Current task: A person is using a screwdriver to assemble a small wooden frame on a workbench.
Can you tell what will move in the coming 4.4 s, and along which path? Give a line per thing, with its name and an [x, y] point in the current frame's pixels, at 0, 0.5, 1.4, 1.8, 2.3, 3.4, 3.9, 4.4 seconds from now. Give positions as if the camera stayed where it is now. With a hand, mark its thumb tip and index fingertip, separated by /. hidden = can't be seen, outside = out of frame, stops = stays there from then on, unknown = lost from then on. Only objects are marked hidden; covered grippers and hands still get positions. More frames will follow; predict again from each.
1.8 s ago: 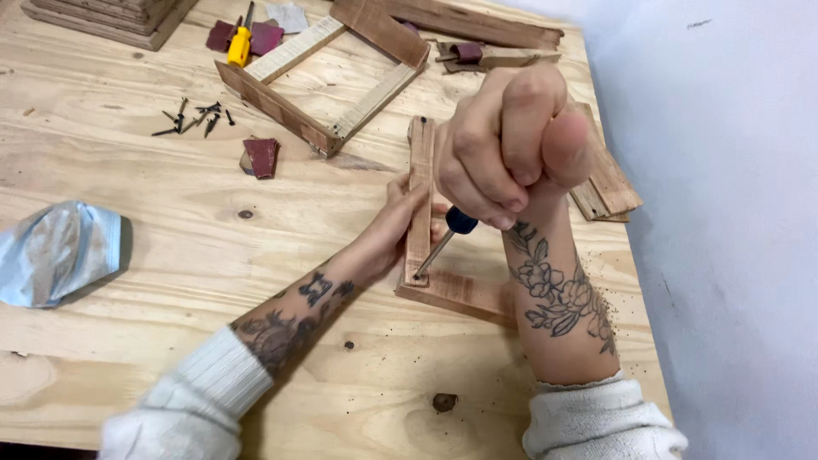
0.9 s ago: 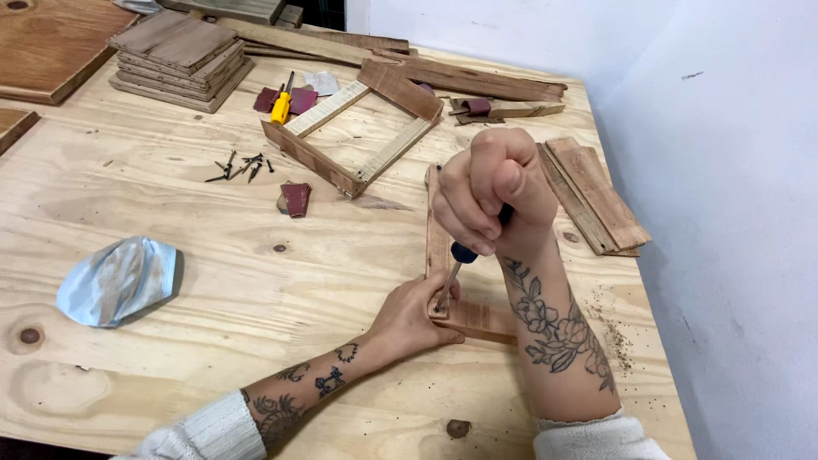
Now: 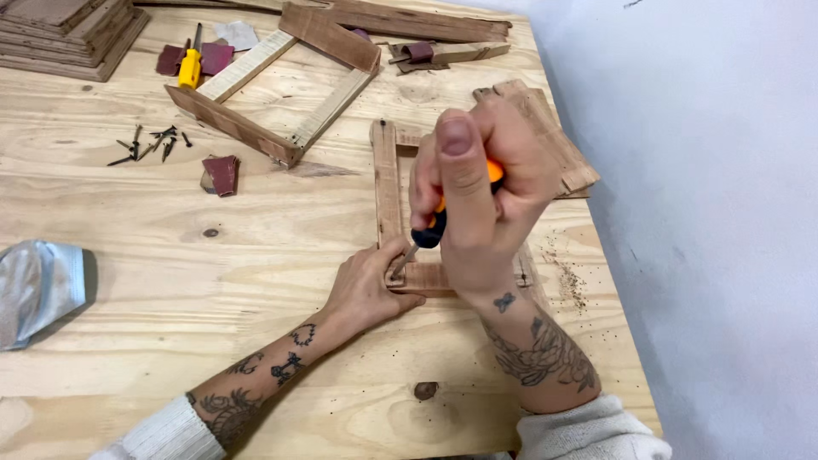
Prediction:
black and orange screwdriver: [432, 230] [398, 212] [428, 225] [415, 219] [436, 208] [557, 229] [552, 176] [560, 191]
rectangular wooden frame: [441, 217] [439, 228] [437, 212] [436, 223] [441, 227] [414, 168] [406, 183] [414, 200]
dark screw: [395, 276] [390, 263] [386, 262] [398, 250] [417, 259] [392, 154] [329, 188] [303, 179]
left hand: [423, 301]/[415, 252] [419, 301]/[408, 258] [426, 302]/[408, 269] [423, 296]/[404, 262] [424, 294]/[405, 262] [369, 158]/[390, 152] [302, 174]/[344, 174] [266, 160]/[329, 161]
right hand: [449, 123]/[444, 176] [466, 157]/[441, 165] [469, 132]/[463, 191] [450, 142]/[469, 189] [422, 117]/[424, 187] [524, 206]/[524, 195] [487, 141]/[513, 57] [514, 145]/[538, 80]

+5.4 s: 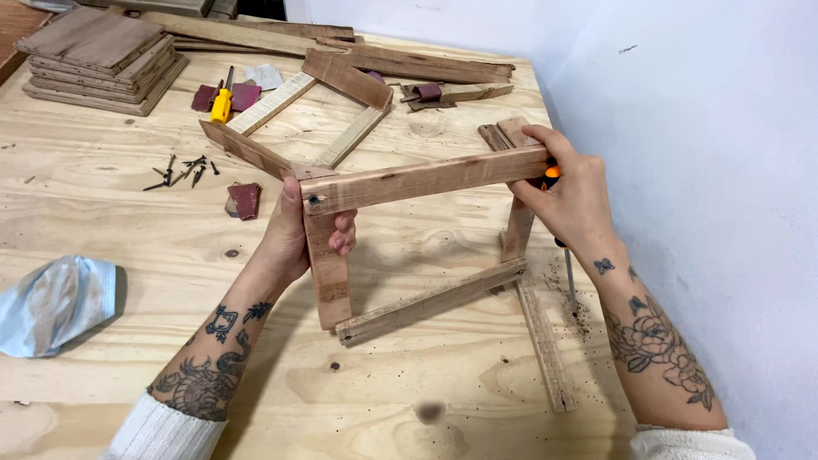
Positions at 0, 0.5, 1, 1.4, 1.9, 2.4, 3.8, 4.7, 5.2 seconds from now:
black and orange screwdriver: [559, 217] [559, 230] [582, 267] [583, 274] [666, 230] [659, 166] [554, 240] [548, 252] [526, 210]
rectangular wooden frame: [422, 233] [416, 236] [413, 249] [411, 249] [470, 227] [484, 225] [381, 213] stops
dark screw: [313, 198] [301, 201] [269, 207] [264, 206] hidden hidden hidden hidden hidden
left hand: [286, 178]/[350, 198] [272, 182]/[339, 205] [227, 178]/[299, 220] [228, 180]/[293, 209] [306, 254]/[332, 235] [448, 213]/[452, 192] [323, 177]/[294, 165] [309, 192]/[286, 177] [303, 186]/[281, 140]
right hand: [519, 181]/[525, 126] [514, 180]/[535, 115] [515, 216]/[524, 181] [514, 219]/[525, 184] [548, 203]/[562, 140] [444, 186]/[451, 171] [483, 208]/[479, 158] [479, 211]/[494, 174] [484, 213]/[491, 181]

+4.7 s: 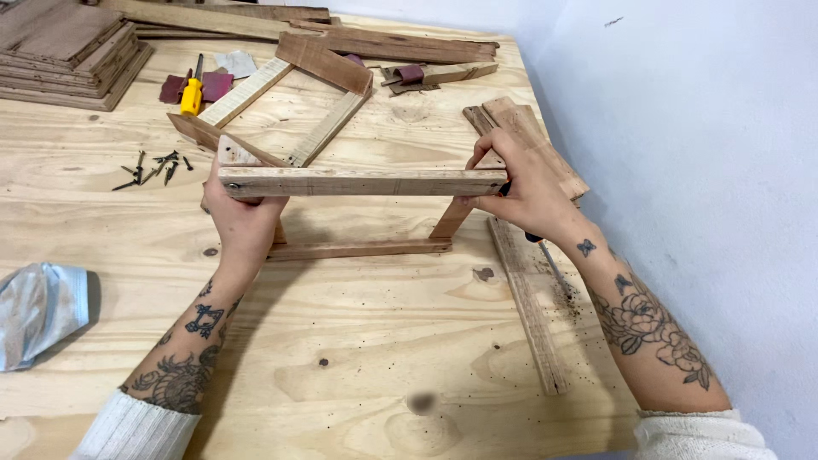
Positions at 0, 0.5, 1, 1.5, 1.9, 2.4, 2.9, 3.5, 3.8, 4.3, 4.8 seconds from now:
black and orange screwdriver: [534, 235] [511, 193] [505, 194] [504, 193] [546, 208] [551, 220] [551, 220] [539, 184] [540, 181] [546, 211] [552, 226]
rectangular wooden frame: [362, 207] [361, 209] [361, 207] [364, 206] [364, 210] [363, 211] [363, 205] [360, 179] [360, 178] [367, 200] [359, 207]
left hand: [286, 183]/[260, 168] [277, 177]/[247, 130] [285, 174]/[254, 150] [283, 174]/[252, 153] [284, 174]/[249, 156] [283, 176]/[247, 159] [305, 192]/[256, 130] [286, 182]/[275, 163] [249, 157]/[264, 149] [263, 120]/[285, 136] [269, 147]/[262, 161]
right hand: [463, 196]/[477, 157] [468, 198]/[474, 164] [463, 206]/[480, 162] [463, 203]/[478, 157] [485, 200]/[480, 152] [491, 206]/[481, 160] [486, 189]/[475, 153] [478, 139]/[460, 125] [477, 136]/[458, 121] [493, 174]/[479, 141] [491, 196]/[480, 150]

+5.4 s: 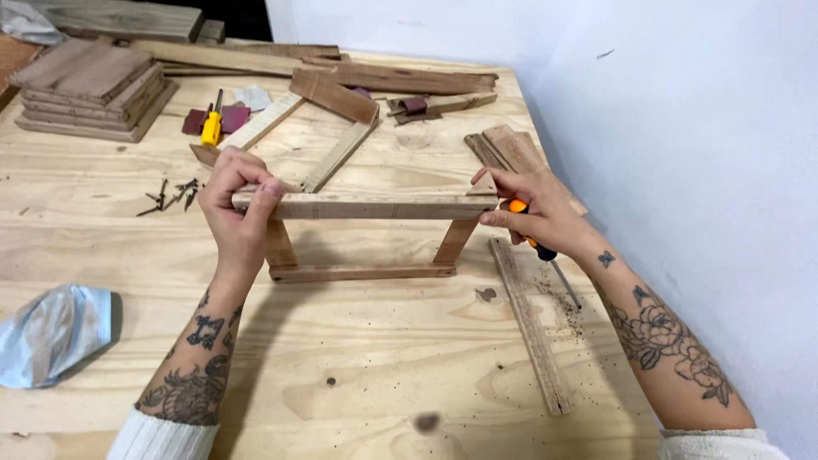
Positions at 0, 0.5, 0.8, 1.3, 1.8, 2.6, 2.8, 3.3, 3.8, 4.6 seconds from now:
black and orange screwdriver: [542, 248] [546, 238] [555, 261] [582, 332] [554, 384] [591, 404] [669, 403] [624, 384] [642, 375] [652, 285]
rectangular wooden frame: [364, 234] [366, 230] [371, 281] [390, 292] [414, 253] stops
dark screw: hidden [454, 288] [474, 349] [441, 397] [355, 318] [348, 315] stops
left hand: [280, 176]/[273, 190] [282, 225]/[287, 214] [288, 264]/[284, 232] [351, 242]/[339, 204] [418, 197]/[434, 182] [193, 214]/[188, 211] [215, 193]/[212, 194] [225, 174]/[224, 190] [484, 312]/[501, 300] [484, 321]/[493, 312]
right hand: [483, 220]/[472, 173] [486, 202]/[470, 176] [482, 221]/[469, 230] [504, 277]/[506, 298] [480, 319]/[469, 336] [531, 357]/[507, 329] [659, 378]/[633, 304] [611, 373]/[604, 345] [663, 361]/[645, 344] [695, 240]/[674, 224]

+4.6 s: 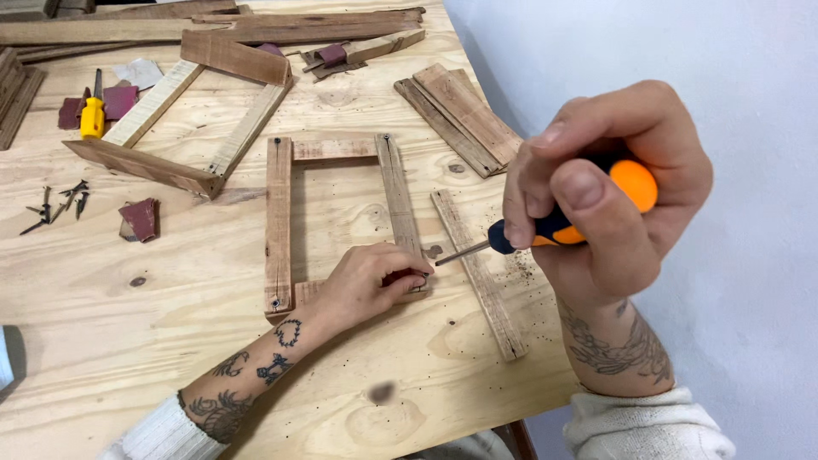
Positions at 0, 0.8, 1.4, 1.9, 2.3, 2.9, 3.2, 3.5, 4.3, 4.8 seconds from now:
black and orange screwdriver: [537, 227] [479, 213] [460, 196] [442, 169] [442, 183] [440, 189] [446, 183] [454, 192] [434, 189] [464, 191]
dark screw: [426, 272] [425, 274] [423, 271] [419, 274] [382, 282] [377, 282] [379, 280] [385, 279] [379, 280] [387, 279]
left hand: [424, 281]/[432, 271] [418, 283]/[422, 278] [419, 282]/[420, 277] [417, 281]/[420, 278] [429, 305]/[427, 249] [433, 296]/[426, 243] [431, 296]/[423, 250] stops
right hand: [572, 166]/[557, 150] [498, 123]/[500, 113] [511, 78]/[493, 85] [491, 139]/[462, 58] [435, 152]/[471, 78] [457, 147]/[475, 88] [498, 146]/[490, 65] [452, 152]/[506, 62] [483, 156]/[462, 90] [458, 131]/[531, 92]

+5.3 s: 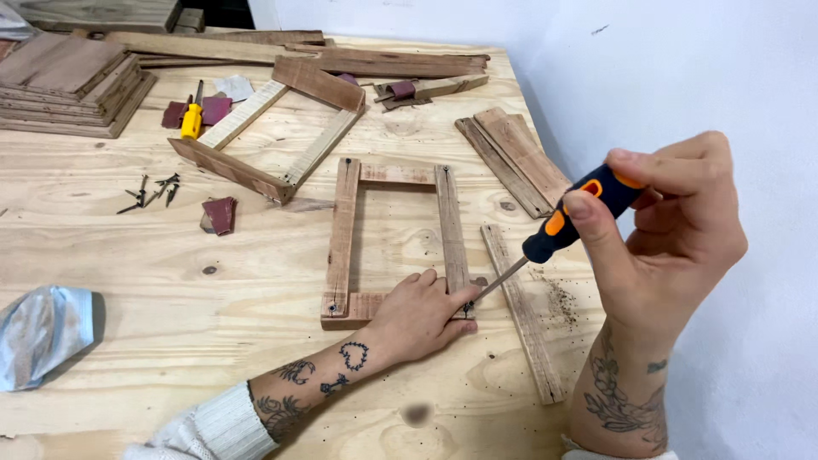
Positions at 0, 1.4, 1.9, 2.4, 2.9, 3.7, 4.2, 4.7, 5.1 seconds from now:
black and orange screwdriver: [556, 230] [514, 249] [533, 241] [521, 240] [529, 261] [554, 249] [514, 257] [529, 247] [505, 250]
dark screw: [468, 307] [455, 319] [467, 306] [471, 304] [469, 303] [471, 300] [478, 294] [477, 292] [488, 279]
right hand: [573, 184]/[616, 165] [652, 198]/[590, 208] [630, 182]/[523, 191] [604, 151]/[568, 182] [593, 209]/[544, 237] [642, 160]/[612, 192] [617, 213]/[571, 231] [588, 177]/[550, 201] [574, 188]/[540, 227]

